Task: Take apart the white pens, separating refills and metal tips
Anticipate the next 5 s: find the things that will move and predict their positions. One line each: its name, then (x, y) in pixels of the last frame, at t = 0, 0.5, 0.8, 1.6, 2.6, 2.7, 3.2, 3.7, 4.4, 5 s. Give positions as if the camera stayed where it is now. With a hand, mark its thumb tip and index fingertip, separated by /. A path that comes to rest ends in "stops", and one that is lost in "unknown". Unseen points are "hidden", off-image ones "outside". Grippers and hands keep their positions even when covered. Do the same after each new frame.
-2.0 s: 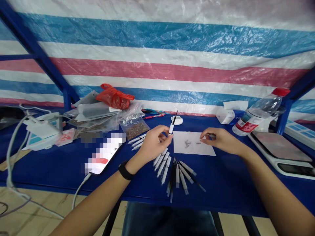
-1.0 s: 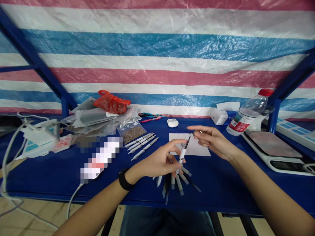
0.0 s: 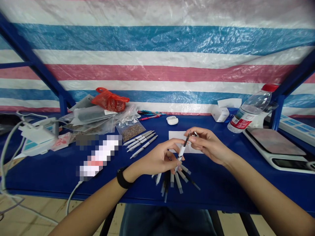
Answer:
white pen barrel with refill: (181, 153) (182, 154) (184, 157) (184, 157) (172, 143) (174, 143) (172, 142) (171, 141) (172, 143) (172, 143)
grey pen grip with metal tip: (194, 134) (209, 133) (205, 131) (205, 130) (185, 139) (185, 139) (183, 138) (182, 138) (182, 140) (181, 142)
left hand: (186, 163)/(188, 145) (186, 165)/(187, 150) (187, 168)/(189, 153) (186, 167)/(189, 155) (176, 143)/(179, 145) (176, 144)/(179, 145) (175, 143)/(177, 142) (174, 143)/(176, 141) (175, 145)/(177, 145) (175, 144)/(173, 146)
right hand: (188, 138)/(185, 138) (200, 121)/(191, 122) (205, 123)/(200, 125) (211, 122)/(205, 120) (186, 140)/(184, 136) (186, 139)/(184, 138) (186, 136)/(185, 135) (184, 138)/(186, 140) (183, 139)/(185, 140) (181, 139)/(187, 146)

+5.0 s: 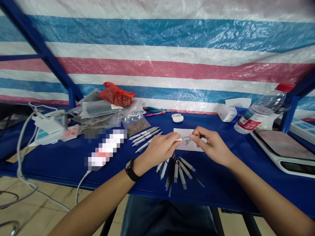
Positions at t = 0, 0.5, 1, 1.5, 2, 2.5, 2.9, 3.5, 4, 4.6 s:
white pen barrel with refill: (178, 140) (151, 132) hidden hidden hidden hidden hidden hidden hidden hidden
grey pen grip with metal tip: (188, 138) (158, 128) hidden hidden hidden hidden hidden hidden hidden hidden
white pen barrel: hidden (160, 152) (160, 152) (161, 142) (162, 140) (166, 136) (177, 142) (181, 145) (177, 139) (177, 140)
grey pen grip with metal tip: (188, 165) (188, 165) (190, 153) (192, 143) (189, 157) (191, 155) (230, 127) (230, 130) (203, 134) (198, 140)
black pen refill: (197, 179) (197, 179) (197, 179) (197, 179) (197, 179) (201, 155) (206, 133) (204, 131) (187, 132) (186, 133)
left hand: (181, 140)/(179, 142) (151, 133)/(150, 134) (162, 142)/(157, 144) (158, 145)/(155, 146) (159, 143)/(156, 144) (164, 137)/(162, 138) (176, 143)/(176, 143) (180, 147)/(180, 147) (176, 142)/(176, 141) (176, 142)/(176, 141)
right hand: (188, 135)/(194, 143) (183, 163)/(188, 161) (190, 159)/(192, 158) (191, 148)/(192, 150) (183, 162)/(185, 162) (188, 160)/(188, 159) (213, 123)/(218, 126) (215, 121)/(218, 125) (193, 132)/(193, 134) (194, 142)/(193, 144)

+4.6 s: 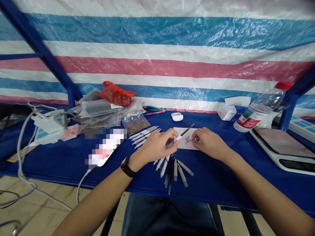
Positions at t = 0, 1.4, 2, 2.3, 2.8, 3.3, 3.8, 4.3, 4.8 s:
white pen barrel: (177, 138) (186, 149) (186, 151) (186, 151) (185, 150) (184, 149) (181, 149) (182, 153) (181, 149)
grey pen grip with metal tip: (197, 138) (208, 128) (205, 128) (205, 128) (204, 127) (203, 130) (209, 124) (212, 125) (198, 133)
black pen refill: (186, 131) (194, 136) (194, 133) (193, 133) (193, 133) (191, 133) (190, 133) (195, 139) hidden
left hand: (176, 141)/(175, 140) (193, 149)/(184, 148) (194, 149)/(187, 146) (194, 147)/(187, 146) (194, 148)/(187, 147) (192, 146)/(185, 145) (189, 145)/(182, 144) (194, 151)/(185, 150) (191, 146)/(184, 146)
right hand: (194, 141)/(193, 142) (199, 124)/(201, 131) (197, 121)/(198, 131) (197, 121)/(198, 130) (196, 121)/(196, 129) (192, 125)/(194, 135) (206, 114)/(201, 116) (211, 114)/(205, 117) (196, 123)/(186, 127)

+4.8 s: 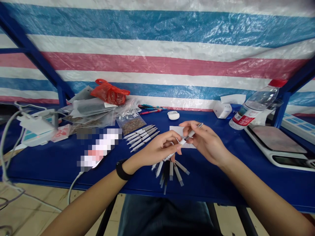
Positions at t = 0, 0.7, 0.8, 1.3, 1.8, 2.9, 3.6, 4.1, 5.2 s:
white pen barrel: (176, 148) (176, 136) (176, 135) (181, 132) (180, 133) (176, 133) (176, 136) (174, 134) hidden
grey pen grip with metal tip: (193, 132) (190, 130) (192, 131) (194, 123) (189, 131) (185, 133) (184, 135) (182, 133) hidden
white pen barrel: hidden hidden hidden hidden hidden (152, 161) (152, 161) (152, 161) (158, 144)
grey pen grip with metal tip: (183, 168) (183, 168) (183, 168) (183, 168) (183, 168) (183, 168) (183, 168) (183, 168) (186, 145)
left hand: (186, 145)/(180, 145) (176, 138)/(178, 138) (178, 138)/(178, 139) (188, 130)/(182, 137) (179, 135)/(181, 136) (177, 136)/(180, 134) (177, 137)/(178, 135) (175, 135)/(177, 134) (150, 148)/(152, 150)
right hand: (191, 122)/(181, 126) (182, 124)/(176, 137) (179, 128)/(171, 130) (181, 132)/(184, 130) (185, 120)/(196, 138) (185, 127)/(188, 133) (184, 123)/(193, 143) (182, 125)/(190, 139) (181, 144)/(184, 145)

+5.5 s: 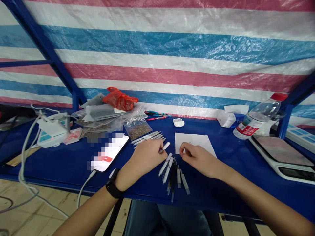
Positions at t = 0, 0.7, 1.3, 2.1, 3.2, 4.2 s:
white pen barrel: (165, 146) (161, 153) (156, 154) (177, 172) hidden hidden
grey pen grip with metal tip: (185, 151) hidden hidden hidden (193, 145) (182, 159)
black pen refill: hidden hidden (168, 178) (190, 159) (152, 159) (168, 177)
left hand: (160, 151)/(159, 155) (159, 159)/(158, 162) (159, 160)/(158, 164) (186, 173)/(177, 186) (154, 161)/(148, 190) (167, 179)/(151, 212)
right hand: (182, 155)/(181, 157) (169, 177)/(168, 183) (177, 162)/(174, 167) (188, 189)/(185, 189) (187, 147)/(186, 149) (172, 160)/(173, 164)

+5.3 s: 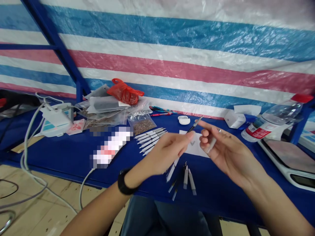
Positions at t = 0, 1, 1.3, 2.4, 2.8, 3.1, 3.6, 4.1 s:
white pen barrel: hidden (184, 146) (188, 144) (190, 139) (191, 141) (191, 143) (193, 142) hidden
grey pen grip with metal tip: (212, 142) (223, 129) (215, 131) (199, 135) (199, 137) (199, 141) (199, 141) hidden
black pen refill: (193, 128) (197, 139) (198, 139) hidden hidden hidden hidden hidden
left hand: (194, 132)/(177, 159) (198, 142)/(182, 151) (198, 142)/(183, 151) (193, 142)/(189, 142) (194, 143)/(189, 144) (195, 145)/(188, 147) (188, 144)/(185, 145) (168, 134)/(164, 134)
right hand: (210, 126)/(199, 123) (223, 124)/(216, 121) (213, 129)/(210, 124) (200, 136)/(198, 134) (201, 134)/(201, 138) (200, 131)/(207, 146) (196, 130)/(210, 147) (190, 180)/(195, 178)

